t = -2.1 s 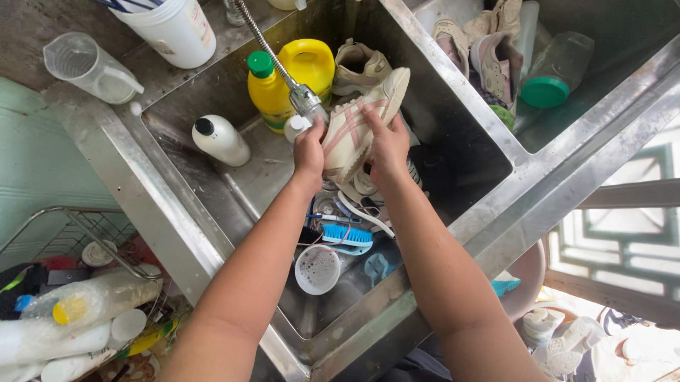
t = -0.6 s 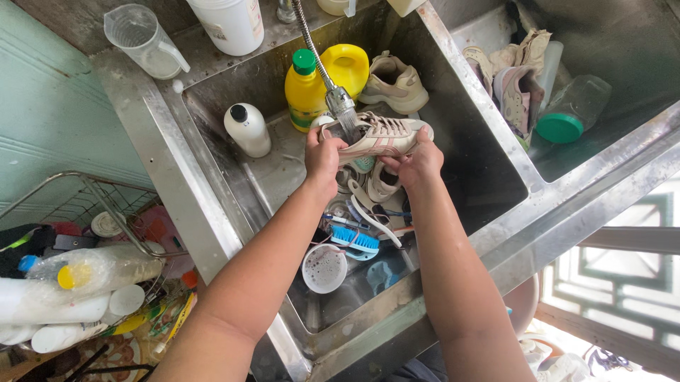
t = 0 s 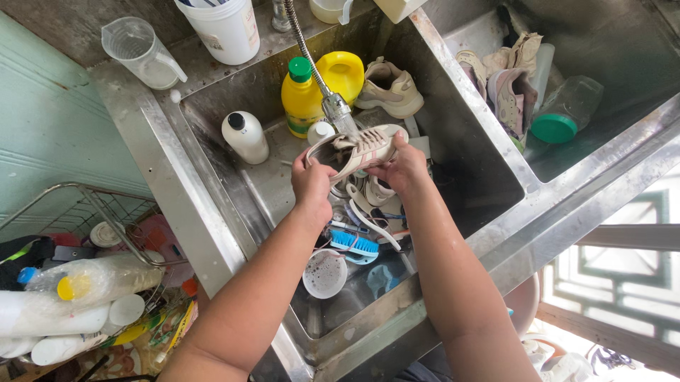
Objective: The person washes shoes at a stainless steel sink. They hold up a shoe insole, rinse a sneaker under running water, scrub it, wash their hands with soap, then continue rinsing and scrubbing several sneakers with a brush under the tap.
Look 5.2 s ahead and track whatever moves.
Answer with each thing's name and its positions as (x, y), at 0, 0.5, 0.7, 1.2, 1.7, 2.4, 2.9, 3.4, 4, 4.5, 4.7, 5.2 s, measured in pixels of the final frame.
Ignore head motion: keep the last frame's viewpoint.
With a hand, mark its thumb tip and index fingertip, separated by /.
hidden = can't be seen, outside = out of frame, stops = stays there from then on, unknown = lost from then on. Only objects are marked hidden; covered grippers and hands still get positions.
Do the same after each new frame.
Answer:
beige sneaker with pink stripes: (356, 152) (345, 153) (345, 154) (347, 152) (354, 148) (375, 134) (387, 129) (406, 131) (396, 134) (397, 134) (403, 129) (395, 136)
left hand: (329, 168)/(313, 149) (316, 183)/(303, 162) (316, 186)/(303, 162) (316, 185)/(302, 163) (313, 172)/(307, 155) (342, 168)/(334, 148) (349, 165)/(345, 141) (358, 145)/(360, 143) (361, 158)/(354, 146) (344, 154)/(343, 136) (351, 154)/(358, 145) (348, 147)/(354, 143)
right hand: (399, 133)/(384, 140) (387, 131)/(370, 135) (384, 129)/(371, 131) (382, 128)/(375, 127) (366, 141)/(380, 126) (389, 130)/(400, 118) (400, 123)/(413, 111) (424, 125)/(435, 118) (413, 131)/(424, 123) (416, 131)/(430, 123) (422, 123)/(439, 111) (407, 143)/(425, 125)

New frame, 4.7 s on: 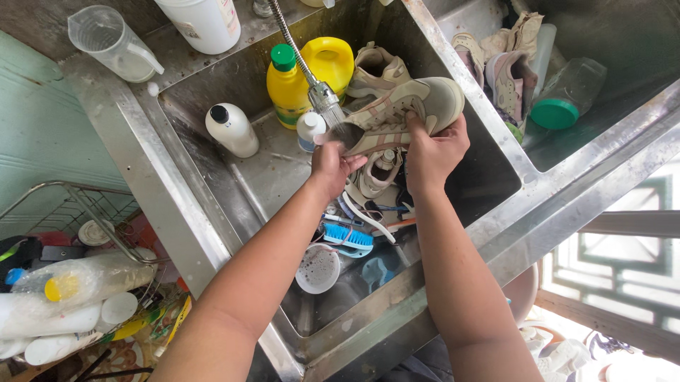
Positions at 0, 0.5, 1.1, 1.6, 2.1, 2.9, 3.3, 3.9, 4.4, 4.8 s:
beige sneaker with pink stripes: (395, 118) (387, 126) (362, 202) (584, 313) (531, 296) (520, 269) (520, 269) (520, 269) (520, 269) hidden
cream sneaker with lacing dial: (377, 174) (377, 174) (377, 174) (377, 174) (377, 174) (377, 166) (375, 185) (415, 114) (408, 125) (377, 137)
left hand: (342, 145)/(350, 135) (339, 138)/(346, 133) (332, 137)/(347, 148) (336, 240)/(337, 215) (314, 274)/(315, 256) (371, 188)/(362, 179) (354, 203)/(354, 197) (358, 155)/(368, 151) (341, 142)/(364, 141) (340, 146)/(373, 142)
right hand: (413, 112)/(431, 99) (395, 134)/(413, 115) (349, 282)/(386, 208) (609, 378)/(588, 339) (536, 301)/(531, 299) (505, 338)/(509, 325) (432, 209)/(439, 189) (376, 152)/(439, 120) (405, 146)/(399, 127) (395, 154)/(390, 140)

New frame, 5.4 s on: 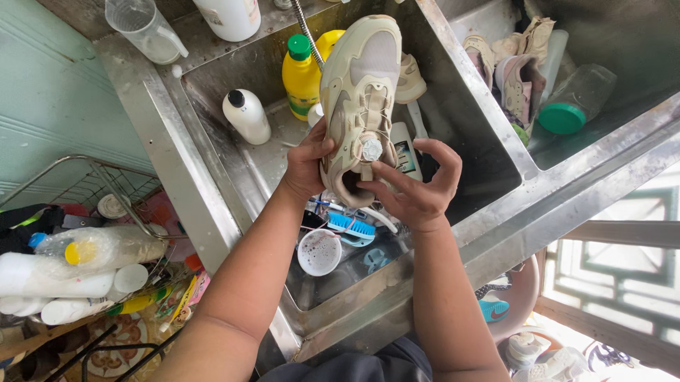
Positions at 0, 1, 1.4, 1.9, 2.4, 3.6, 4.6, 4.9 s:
cream sneaker with lacing dial: (359, 108) (342, 92) (279, 75) (249, 68) (274, 78) (257, 78) (240, 86) (261, 85)
white spray bottle: (404, 152) (404, 152) (406, 152) (404, 166) (350, 199) (395, 165) (374, 172) (374, 172)
left hand: (331, 141)/(357, 109) (338, 143)/(326, 92) (273, 120)/(272, 88) (224, 105)/(254, 82) (253, 113)/(264, 90) (222, 85)/(251, 66) (204, 86)/(252, 67) (223, 86)/(257, 67)
right hand: (365, 179)/(382, 165) (404, 163)/(408, 156) (416, 190)/(413, 187) (403, 147)/(409, 133) (326, 182)/(332, 171) (398, 127)/(403, 127) (340, 194)/(339, 177) (311, 231)/(310, 208)

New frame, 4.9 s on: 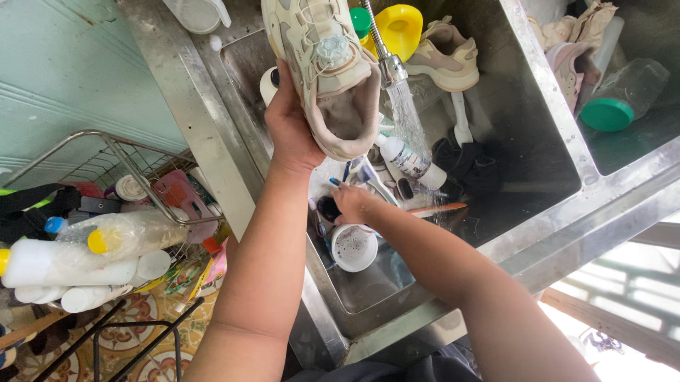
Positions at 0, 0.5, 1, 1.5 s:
cream sneaker with lacing dial: (324, 69) (311, 64) (327, 102) (335, 160)
black scrub brush: (328, 209) (371, 132) (348, 240) (416, 249)
left hand: (277, 66)/(317, 46) (263, 66)/(303, 44) (287, 119)/(328, 98) (300, 157)/(341, 141)
right hand: (337, 220)/(335, 195) (353, 141)/(370, 118) (374, 251)/(373, 245) (447, 251)/(438, 230)

